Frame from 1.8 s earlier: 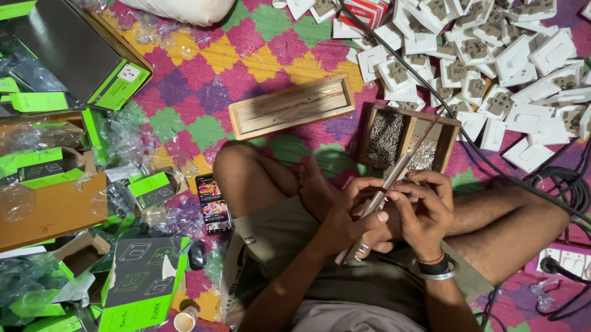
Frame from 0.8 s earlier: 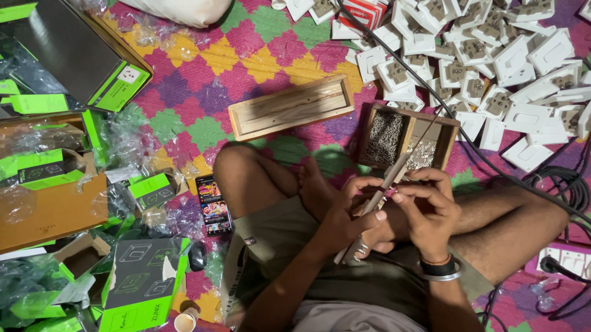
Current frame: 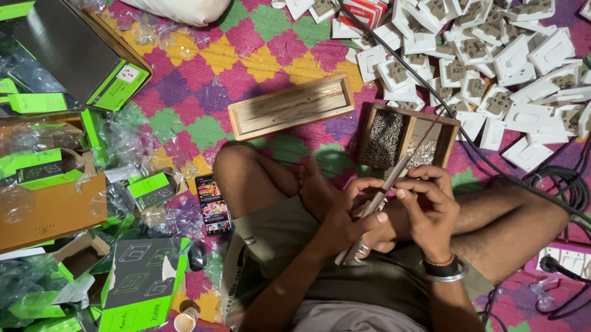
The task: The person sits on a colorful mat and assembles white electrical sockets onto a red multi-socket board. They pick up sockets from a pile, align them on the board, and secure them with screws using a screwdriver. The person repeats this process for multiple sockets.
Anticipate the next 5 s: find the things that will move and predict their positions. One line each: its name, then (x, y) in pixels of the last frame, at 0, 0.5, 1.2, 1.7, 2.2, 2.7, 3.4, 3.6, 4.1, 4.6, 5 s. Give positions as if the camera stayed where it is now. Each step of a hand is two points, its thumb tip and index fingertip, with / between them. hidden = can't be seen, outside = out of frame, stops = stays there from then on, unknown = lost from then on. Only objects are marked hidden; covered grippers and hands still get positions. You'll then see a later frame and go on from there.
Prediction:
red multi-socket board: (384, 189) (384, 189) (387, 191) (393, 194) (404, 195) (401, 208) (391, 210) (391, 213) (393, 217) (356, 197) (365, 198)
left hand: (383, 219)/(380, 186) (382, 217)/(380, 184) (387, 221)/(381, 186) (391, 224)/(389, 191) (397, 230)/(397, 194) (396, 230)/(405, 180) (388, 224)/(387, 184) (387, 223)/(384, 189) (389, 237)/(389, 205) (344, 192)/(353, 161) (356, 194)/(361, 159)
right hand: (398, 191)/(400, 183) (394, 193)/(398, 185) (400, 188)/(410, 187) (411, 184)/(427, 187) (470, 174)/(469, 170) (450, 172)/(443, 162) (430, 167)/(424, 160) (429, 167)/(424, 159) (431, 171)/(423, 163) (439, 160)/(442, 153) (423, 157)/(425, 155)

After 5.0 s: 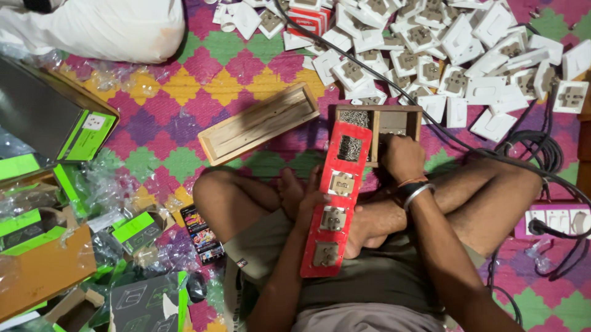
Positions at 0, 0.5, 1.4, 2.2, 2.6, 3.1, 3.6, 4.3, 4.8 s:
red multi-socket board: (337, 200) (337, 198) (344, 205) (349, 208) (351, 207) (353, 208) (351, 206) (354, 206) (355, 213)
left hand: (327, 198)/(327, 163) (329, 198)/(330, 162) (347, 206)/(341, 172) (350, 203)/(344, 171) (351, 202)/(349, 171) (353, 203)/(350, 172) (353, 201)/(349, 170) (354, 210)/(351, 174) (356, 213)/(354, 180)
right hand: (389, 149)/(391, 147) (386, 154)/(384, 149) (356, 177)/(352, 175) (356, 177)/(361, 176) (361, 171)/(367, 171) (362, 174)/(367, 174) (361, 175)/(367, 176) (369, 169)/(371, 176) (386, 172)/(383, 174)

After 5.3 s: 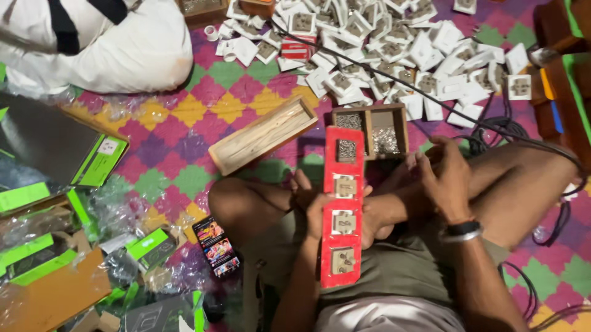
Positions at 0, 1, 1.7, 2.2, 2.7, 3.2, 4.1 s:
red multi-socket board: (344, 207) (331, 170) (344, 111) (330, 106) stops
left hand: (331, 194)/(354, 174) (306, 142)/(345, 131) (360, 127)/(351, 74) (347, 123)/(333, 79) (347, 122)/(329, 82) (345, 125)/(328, 88) (345, 127)/(326, 85)
right hand: (419, 159)/(429, 150) (476, 134)/(465, 109) (409, 104)/(401, 113) (418, 113)/(412, 120) (414, 111)/(416, 117) (414, 107)/(416, 113) (384, 24)/(388, 14)

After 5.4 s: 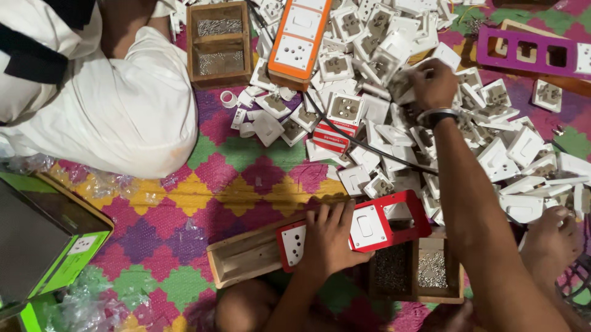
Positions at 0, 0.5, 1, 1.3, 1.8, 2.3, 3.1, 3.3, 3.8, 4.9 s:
red multi-socket board: (351, 231) (347, 230) (349, 231) (351, 238) (351, 249) (351, 249) (336, 247) (334, 250) (334, 250) (338, 256)
white electrical socket: (404, 85) (414, 84) (412, 76) (478, 175) (407, 246) (407, 242) (388, 236) (384, 239) (382, 238) (388, 246)
left hand: (368, 255)/(348, 200) (365, 255)/(343, 200) (368, 258)/(346, 202) (370, 263)/(353, 207) (368, 271)/(355, 220) (369, 273)/(359, 222) (363, 266)/(359, 216) (358, 268)/(353, 218) (359, 268)/(351, 217) (365, 271)/(360, 223)
right hand: (407, 72)/(416, 71) (440, 101)/(433, 91) (412, 87)/(419, 87) (513, 191)/(488, 175) (395, 258)/(413, 257) (391, 253)/(412, 251) (417, 262)/(414, 260) (386, 276)/(386, 261) (401, 269)/(403, 273) (420, 264)/(418, 259)

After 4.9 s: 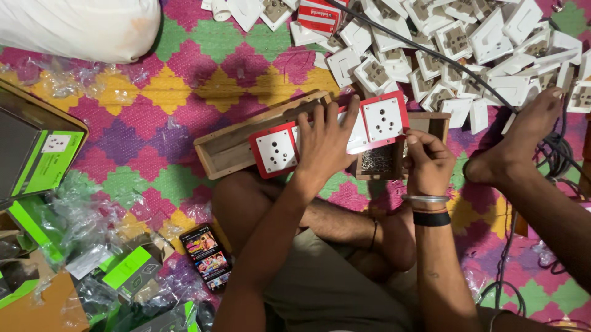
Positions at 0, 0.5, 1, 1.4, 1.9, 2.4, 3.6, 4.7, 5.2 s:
red multi-socket board: (330, 135) (326, 130) (332, 136) (332, 132) (327, 132) (336, 138) (331, 133) (335, 142) (341, 145)
white electrical socket: (382, 119) (378, 114) (386, 121) (382, 111) (378, 113) (392, 123) (380, 112) (391, 127) (398, 135)
left hand: (356, 150)/(354, 95) (353, 144)/(349, 90) (356, 152)/(359, 97) (358, 150)/(350, 92) (353, 147)/(348, 92) (358, 155)/(364, 99) (359, 149)/(349, 95) (355, 162)/(363, 105) (357, 164)/(373, 109)
right hand: (412, 138)/(409, 135) (412, 141)/(409, 137) (408, 139)/(411, 137) (406, 138)/(409, 137) (385, 155)/(386, 150) (391, 151)/(393, 144) (387, 152)/(387, 149) (430, 134)/(431, 126) (428, 127)/(426, 122)

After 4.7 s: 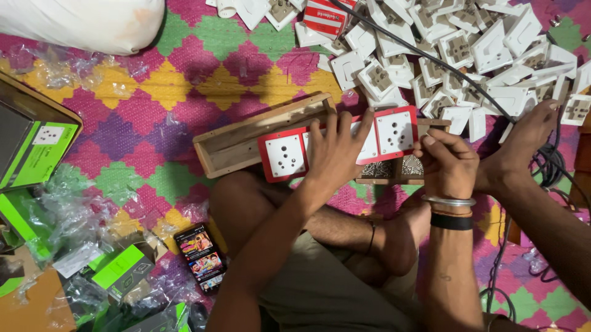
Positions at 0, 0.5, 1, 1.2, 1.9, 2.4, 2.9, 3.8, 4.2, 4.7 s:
red multi-socket board: (338, 145) (344, 148) (349, 149) (352, 149) (332, 132) (332, 140) (341, 148) (346, 143) (354, 152) (358, 165)
white electrical socket: (394, 132) (401, 140) (404, 146) (409, 147) (384, 117) (387, 128) (395, 143) (403, 126) (405, 126) (409, 110)
left hand: (357, 165)/(368, 109) (359, 168)/(378, 113) (360, 167)/(385, 116) (367, 170)/(388, 117) (355, 150)/(355, 94) (353, 160)/(361, 104) (363, 176)/(375, 116) (376, 161)/(376, 106) (373, 167)/(427, 136) (376, 167)/(397, 94)
right hand: (433, 140)/(433, 132) (430, 133)/(428, 128) (425, 131)/(429, 130) (431, 128)/(438, 123) (371, 167)/(369, 159) (408, 156)/(404, 149) (396, 135)/(397, 133) (430, 132)/(426, 126) (436, 124)/(426, 119) (449, 118)/(432, 115)

